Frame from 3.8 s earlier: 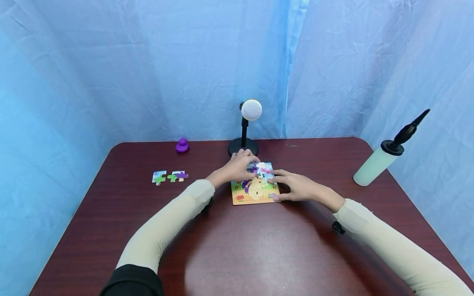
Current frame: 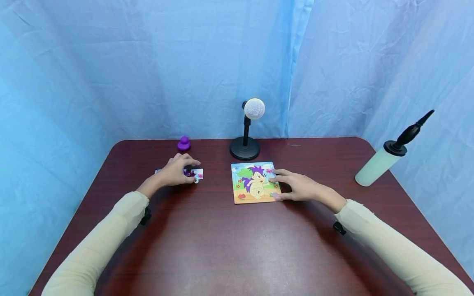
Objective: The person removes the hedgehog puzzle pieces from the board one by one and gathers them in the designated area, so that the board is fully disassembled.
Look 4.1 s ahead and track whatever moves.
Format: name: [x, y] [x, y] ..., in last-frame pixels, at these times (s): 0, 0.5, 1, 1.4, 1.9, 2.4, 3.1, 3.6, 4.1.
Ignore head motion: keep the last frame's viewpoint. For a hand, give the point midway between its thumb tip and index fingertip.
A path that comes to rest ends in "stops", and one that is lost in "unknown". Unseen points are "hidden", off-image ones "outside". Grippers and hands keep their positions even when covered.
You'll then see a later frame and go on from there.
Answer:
left hand: [203, 171] [227, 172] [243, 181] [245, 183] stops

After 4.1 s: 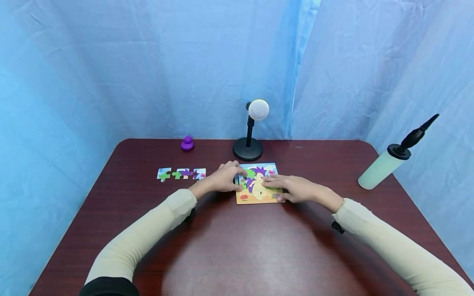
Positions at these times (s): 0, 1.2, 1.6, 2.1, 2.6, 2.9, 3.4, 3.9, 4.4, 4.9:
green and purple edge puzzle piece: [246, 183] [247, 181] [241, 177] [212, 180] [184, 183] [171, 187] [162, 189] stops
left hand: [250, 182] [250, 180] [242, 177] [214, 179] [187, 182] [175, 186] [167, 188] stops

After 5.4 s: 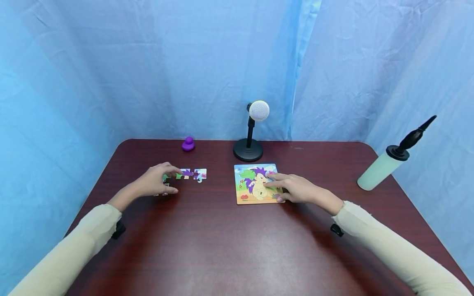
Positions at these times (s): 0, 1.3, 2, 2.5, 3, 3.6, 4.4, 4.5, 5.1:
left hand: [185, 182] [260, 181] [261, 182] [261, 179] [262, 179] [262, 180] [262, 182] stops

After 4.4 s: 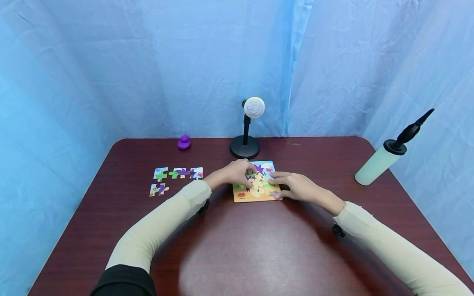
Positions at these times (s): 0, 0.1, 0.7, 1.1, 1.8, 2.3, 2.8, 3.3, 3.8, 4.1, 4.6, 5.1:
yellow hedgehog body puzzle piece: [256, 180] [256, 180] [256, 181] [253, 182] [241, 183] [215, 181] [190, 182] [177, 189] stops
left hand: [259, 180] [258, 180] [256, 181] [254, 181] [241, 181] [215, 180] [190, 182] [178, 188] [178, 190] [178, 190] [178, 189] [189, 184]

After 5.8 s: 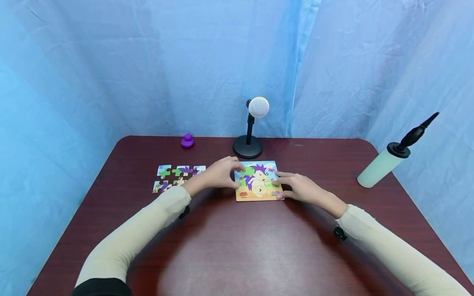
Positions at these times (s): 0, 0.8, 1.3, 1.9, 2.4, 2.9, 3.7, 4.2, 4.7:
left hand: [247, 178] [268, 179] [269, 180] [269, 180] [272, 182] [271, 181] [272, 179] [272, 178] [267, 175]

